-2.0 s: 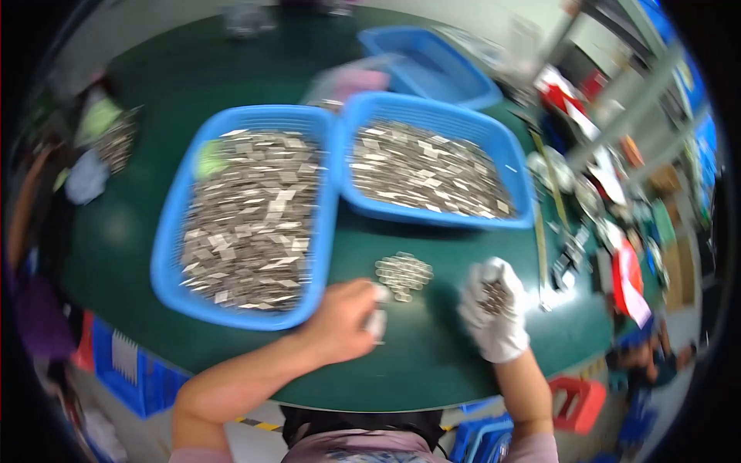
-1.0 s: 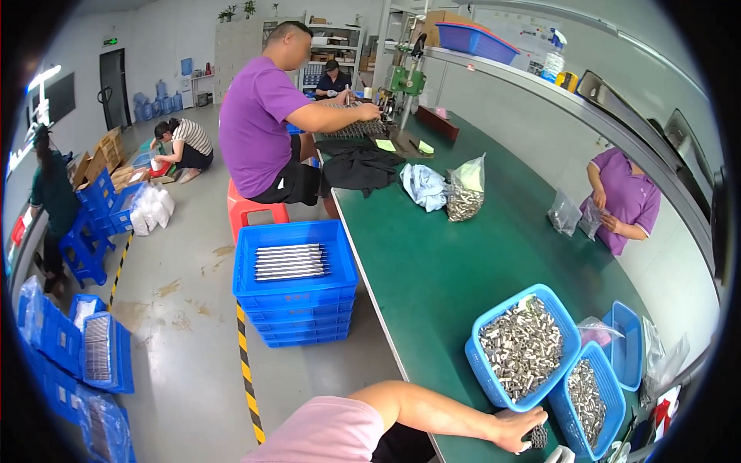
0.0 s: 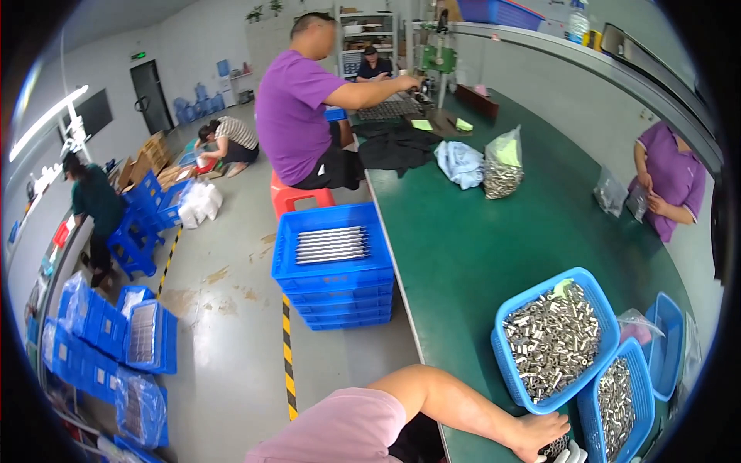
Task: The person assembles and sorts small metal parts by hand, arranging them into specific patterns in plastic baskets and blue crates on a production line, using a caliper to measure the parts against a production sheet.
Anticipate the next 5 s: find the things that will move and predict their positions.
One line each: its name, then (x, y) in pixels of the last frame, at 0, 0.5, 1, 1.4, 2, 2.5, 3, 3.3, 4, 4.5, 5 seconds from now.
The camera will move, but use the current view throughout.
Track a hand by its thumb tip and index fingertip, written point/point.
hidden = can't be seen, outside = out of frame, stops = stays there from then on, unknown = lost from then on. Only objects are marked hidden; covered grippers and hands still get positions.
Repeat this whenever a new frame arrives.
bunch of small metal sleeves: (542, 449) (542, 449) (542, 449) (542, 449) (542, 449) (527, 461) outside outside outside stops
left hand: outside/(561, 433) (533, 458)/(553, 430) (533, 458)/(554, 429) outside/(546, 442) (517, 451)/(535, 437) (505, 460)/(523, 451) (499, 461)/(519, 455) (497, 462)/(520, 452) outside stops
right hand: (569, 451)/(575, 443) (569, 452)/(571, 447) (570, 454)/(573, 448) outside/(568, 460) outside/(554, 456) outside/(534, 462) outside outside outside stops

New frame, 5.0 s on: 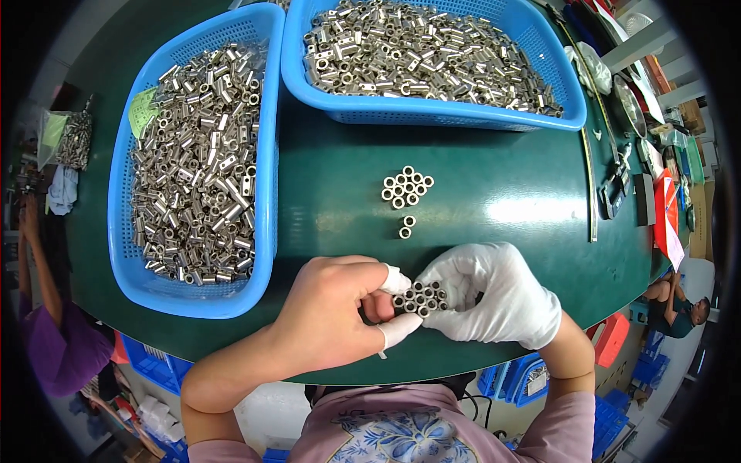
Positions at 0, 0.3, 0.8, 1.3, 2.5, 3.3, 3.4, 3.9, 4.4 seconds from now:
bunch of small metal sleeves: (420, 299) (420, 298) (420, 297) (424, 280) (516, 281) (515, 288) stops
left hand: (406, 323)/(405, 292) (406, 322)/(405, 292) (408, 321)/(404, 290) (390, 295)/(403, 252) (355, 259)/(390, 234) (352, 261)/(389, 236) (352, 261)/(389, 236) (362, 267)/(380, 243) (351, 262)/(386, 238)
right hand: (430, 322)/(427, 289) (429, 321)/(427, 288) (430, 319)/(427, 286) (423, 300)/(432, 250) (538, 256)/(511, 265) (538, 266)/(509, 270) (540, 269)/(511, 272) stops

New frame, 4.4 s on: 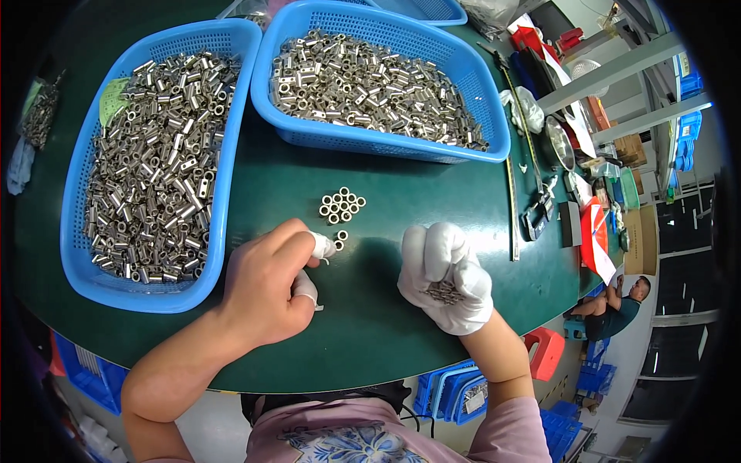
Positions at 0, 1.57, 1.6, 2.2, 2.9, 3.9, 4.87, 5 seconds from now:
bunch of small metal sleeves: (443, 293) (375, 193) (338, 174) hidden hidden hidden hidden hidden
bunch of small metal sleeves: (342, 205) (342, 205) (342, 205) (342, 205) (344, 254) (342, 258) (347, 291) (346, 303)
left hand: (287, 275)/(321, 253) (318, 268)/(335, 241) (322, 268)/(338, 239) (324, 258)/(305, 207) (327, 274)/(319, 260) (328, 275)/(321, 253) (337, 307)/(330, 283) (338, 320)/(331, 297)
right hand: (466, 274)/(438, 277) (406, 135)/(343, 136) (378, 105)/(308, 111) (388, 197)/(376, 171) (356, 272)/(358, 245) (353, 278)/(354, 251) (353, 313)/(349, 287) (354, 325)/(350, 303)

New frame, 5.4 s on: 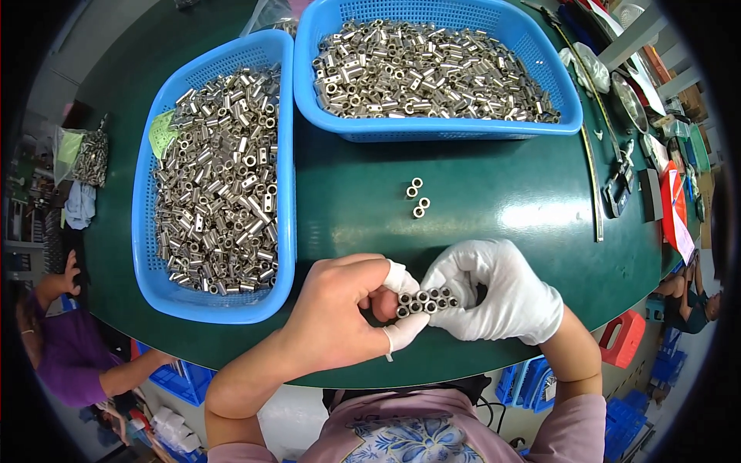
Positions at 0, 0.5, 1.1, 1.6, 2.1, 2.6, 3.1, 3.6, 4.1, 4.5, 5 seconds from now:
bunch of small metal sleeves: (426, 302) (427, 301) (429, 302) (435, 302) (435, 276) (507, 266) (522, 266) (523, 265) (539, 252) (517, 225) hidden
left hand: (416, 323)/(414, 293) (416, 322)/(415, 292) (419, 319)/(414, 294) (425, 318)/(421, 291) (419, 297)/(414, 257) (385, 257)/(394, 228) (383, 256)/(395, 230) (379, 258)/(395, 234) (378, 258)/(394, 235) (378, 252)/(393, 232) (415, 251)/(412, 227)
right hand: (431, 322)/(430, 298) (433, 319)/(431, 298) (435, 320)/(430, 297) (442, 318)/(435, 295) (430, 299)/(435, 248) (499, 240)/(493, 245) (537, 237)/(509, 239) (541, 234)/(512, 240) (566, 207)/(527, 233) (534, 179)/(504, 207) (193, 214)/(196, 206)

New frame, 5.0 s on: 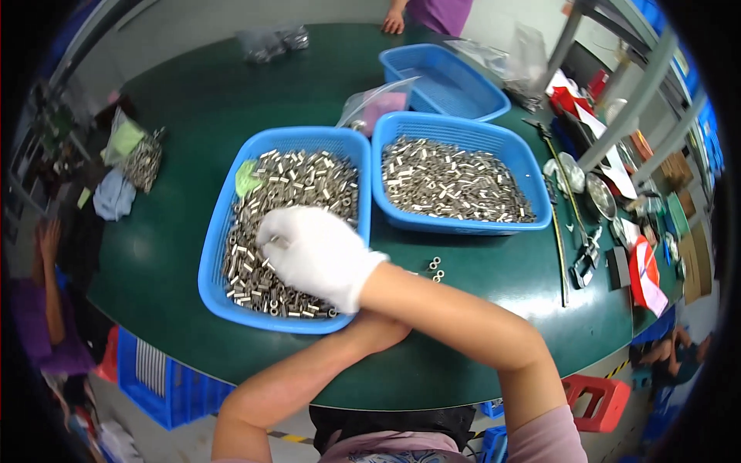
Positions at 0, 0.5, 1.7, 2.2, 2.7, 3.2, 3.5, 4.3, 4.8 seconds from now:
bunch of four metal sleeves: (435, 270) (435, 270) (441, 317) (439, 316) (459, 300) (487, 301) (493, 297) hidden hidden
left hand: (424, 311)/(424, 293) (417, 287)/(411, 258) (426, 334)/(431, 320) (416, 337)/(422, 321) (395, 308)/(412, 288) (397, 310)/(413, 290) (400, 310)/(417, 291) (431, 302)/(437, 282) (422, 297)/(428, 281)
right hand: (272, 247)/(270, 243) (450, 281)/(451, 250) (439, 331)/(434, 323) (445, 329)/(442, 311) (453, 308)/(452, 305) (508, 296)/(485, 297) (515, 291)/(489, 294) (302, 231)/(312, 213) (385, 168)/(385, 156)

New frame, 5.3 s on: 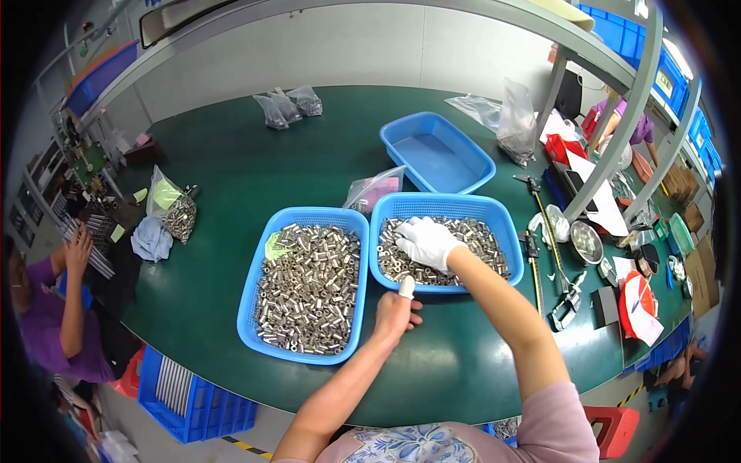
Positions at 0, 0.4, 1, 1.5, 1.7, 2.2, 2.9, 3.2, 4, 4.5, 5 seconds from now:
handful of loose metal sleeves: hidden hidden hidden hidden hidden hidden hidden hidden (446, 243) (470, 328) (453, 330)
left hand: (408, 275)/(412, 299) (414, 272)/(425, 297) (433, 239)/(449, 268) (435, 242)/(447, 276) (433, 267)/(439, 279) (445, 301)/(433, 299) (416, 327)/(411, 319) (418, 338)/(413, 313) (436, 339)/(415, 308) (435, 352)/(414, 309) (434, 352)/(405, 303)
right hand: (400, 243)/(401, 238) (459, 230)/(443, 215) (435, 229)/(429, 218) (446, 219)/(454, 226) (450, 228)/(462, 240) (423, 300)/(430, 292) (433, 342)/(443, 301) (461, 315)/(469, 285) (434, 257)/(437, 247) (458, 340)/(462, 330) (448, 355)/(474, 310)

